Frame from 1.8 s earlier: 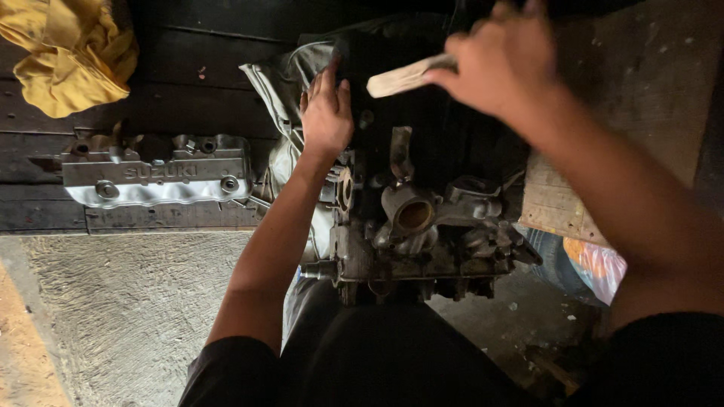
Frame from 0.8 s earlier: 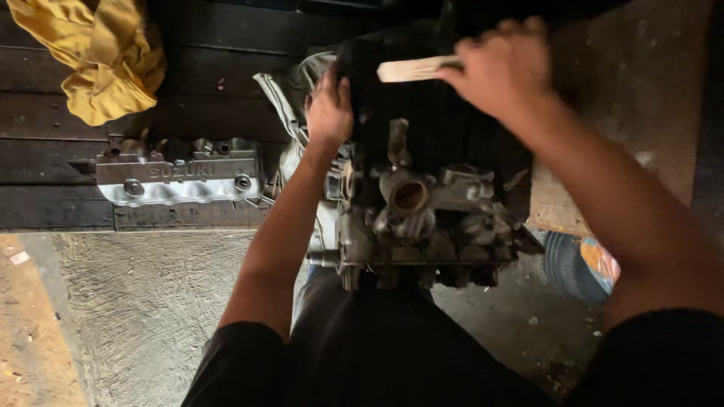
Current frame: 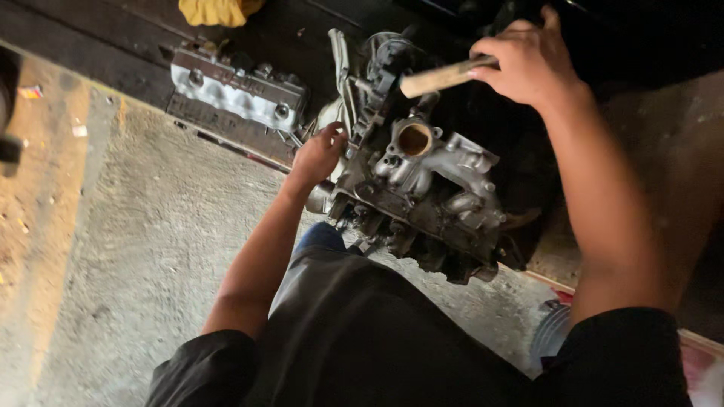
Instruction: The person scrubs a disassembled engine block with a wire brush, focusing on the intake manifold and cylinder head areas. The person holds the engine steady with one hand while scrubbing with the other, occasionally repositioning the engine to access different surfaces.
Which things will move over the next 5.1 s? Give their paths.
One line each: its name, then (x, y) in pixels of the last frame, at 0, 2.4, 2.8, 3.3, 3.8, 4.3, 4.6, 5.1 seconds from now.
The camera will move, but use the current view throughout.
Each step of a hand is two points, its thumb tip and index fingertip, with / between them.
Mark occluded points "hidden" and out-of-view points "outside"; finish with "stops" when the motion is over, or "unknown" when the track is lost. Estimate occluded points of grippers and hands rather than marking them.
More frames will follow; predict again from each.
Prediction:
wooden-handled wire brush: (450, 76) (492, 96) (491, 53) (418, 40) (412, 36) (420, 39) (410, 41) (430, 28)
left hand: (345, 131)/(339, 123) (340, 154)/(336, 144) (348, 145)/(340, 132) (372, 96)/(362, 76) (376, 82)/(374, 86) (379, 88)/(373, 83) (379, 91)/(372, 81) (379, 89)/(370, 76)
right hand: (474, 70)/(484, 57) (527, 109)/(548, 92) (513, 75)/(529, 75) (431, 54)/(441, 36) (424, 32)/(436, 21) (427, 33)/(445, 21) (425, 34)/(440, 23) (452, 31)/(467, 15)

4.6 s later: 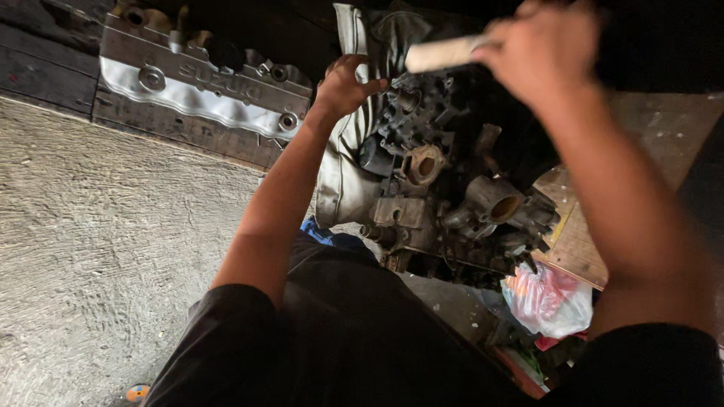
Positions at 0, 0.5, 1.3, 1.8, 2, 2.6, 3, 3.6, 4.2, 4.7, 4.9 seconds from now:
wooden-handled wire brush: (456, 52) (479, 36) (473, 74) (474, 63) (497, 70) (435, 71) (491, 51) (470, 114) (502, 154) (490, 193) (540, 196)
left hand: (384, 84)/(366, 59) (386, 83)/(366, 55) (392, 67)/(381, 42) (387, 71)/(388, 51) (389, 72)/(388, 54) (374, 65)/(373, 58) (380, 75)/(373, 68) (378, 87)/(385, 66) (372, 114)/(374, 90) (355, 148)/(366, 134) (373, 162)/(377, 143)
right hand: (481, 54)/(500, 43) (510, 56)/(529, 39) (502, 84)/(518, 63) (504, 77)/(517, 59) (522, 79)/(536, 62) (458, 67)/(472, 56) (513, 69)/(528, 54) (492, 132)/(498, 123) (521, 174)/(533, 157) (517, 220)/(527, 206) (551, 235)/(565, 221)

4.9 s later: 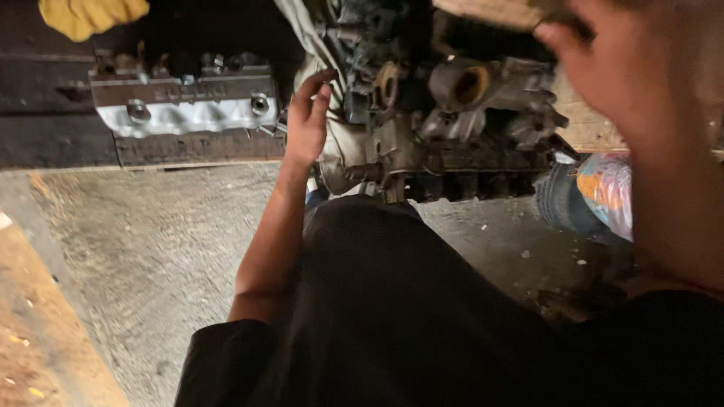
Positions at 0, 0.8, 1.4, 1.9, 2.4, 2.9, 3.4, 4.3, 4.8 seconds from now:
wooden-handled wire brush: (503, 11) (531, 55) (570, 69) (575, 88) (602, 111) (557, 137) (575, 91) (603, 81) (521, 143)
left hand: (328, 88)/(331, 73) (370, 130)/(359, 98) (379, 113)/(360, 85) (384, 99)/(360, 77) (392, 98)/(364, 73) (401, 101)/(377, 75) (393, 104)/(365, 78) (382, 97)/(368, 82) (377, 93)/(361, 82)
right hand: (540, 45)/(554, 22) (536, 96)/(553, 89) (591, 104)/(609, 81) (585, 126)/(592, 107) (591, 151)/(606, 131) (555, 163)/(566, 149) (582, 126)/(589, 105) (583, 128)/(592, 108) (542, 171)/(541, 150)

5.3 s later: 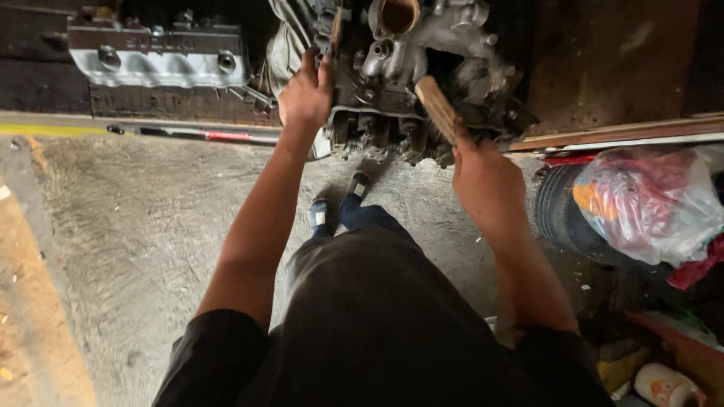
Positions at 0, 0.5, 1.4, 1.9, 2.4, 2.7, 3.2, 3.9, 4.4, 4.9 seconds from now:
wooden-handled wire brush: (441, 114) (451, 91) (477, 103) (463, 115) (470, 105) (452, 108) (452, 111) (418, 120) (472, 108) (484, 103)
right hand: (460, 154)/(460, 127) (452, 137)/(460, 108) (485, 150)/(489, 132) (477, 156)/(480, 133) (480, 147)/(487, 125) (464, 151)/(468, 126) (466, 151)/(471, 134) (451, 144)/(446, 128) (495, 141)/(499, 121) (503, 138)/(509, 120)

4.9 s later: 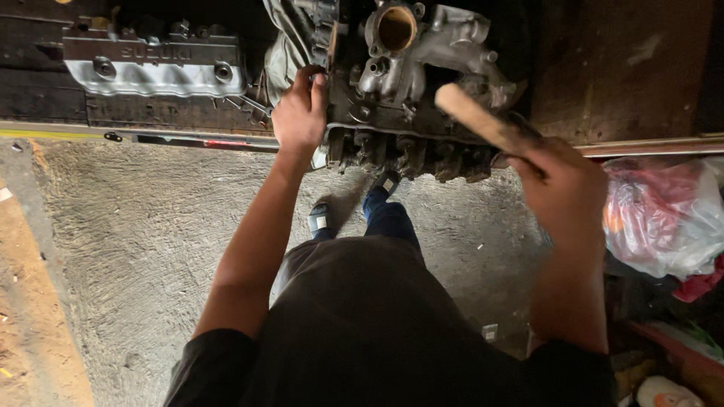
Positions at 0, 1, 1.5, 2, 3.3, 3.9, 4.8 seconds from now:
wooden-handled wire brush: (484, 122) (422, 143) (404, 139) (412, 146) (406, 154) (405, 155) (444, 146)
right hand: (504, 160)/(509, 141) (446, 172)/(451, 154) (439, 158)/(438, 141) (445, 161)/(444, 151) (441, 172)/(441, 159) (438, 172)/(434, 159) (467, 179)/(472, 147)

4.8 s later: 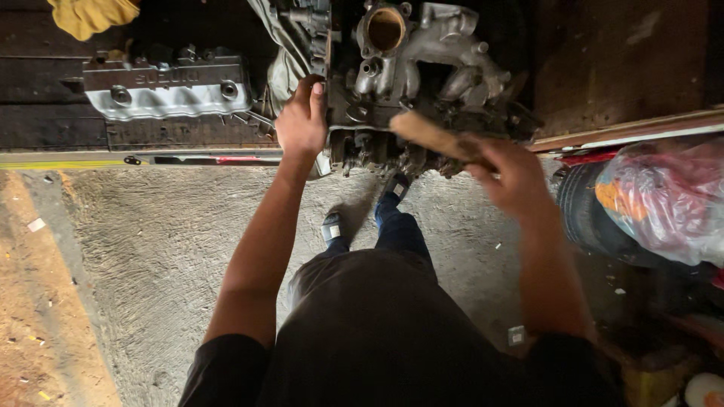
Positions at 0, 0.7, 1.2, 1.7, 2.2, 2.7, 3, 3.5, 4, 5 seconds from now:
wooden-handled wire brush: (439, 139) (424, 131) (403, 127) (450, 125) (479, 96) (430, 108) (502, 82) (485, 124) (468, 124) (506, 104)
left hand: (317, 85)/(315, 77) (317, 84)/(314, 76) (315, 81)/(313, 71) (316, 80)/(313, 70) (317, 76)/(314, 70) (319, 75)/(314, 67) (321, 74)/(316, 66) (322, 72)/(315, 63) (312, 66)/(312, 56) (313, 77)/(305, 77)
right hand: (464, 169)/(466, 138) (466, 145)/(447, 126) (443, 140)/(431, 123) (470, 151)/(473, 123) (490, 135)/(499, 105) (472, 122)/(460, 113) (523, 124)/(521, 111) (511, 147)/(510, 131) (492, 154)/(490, 129) (533, 133)/(525, 121)

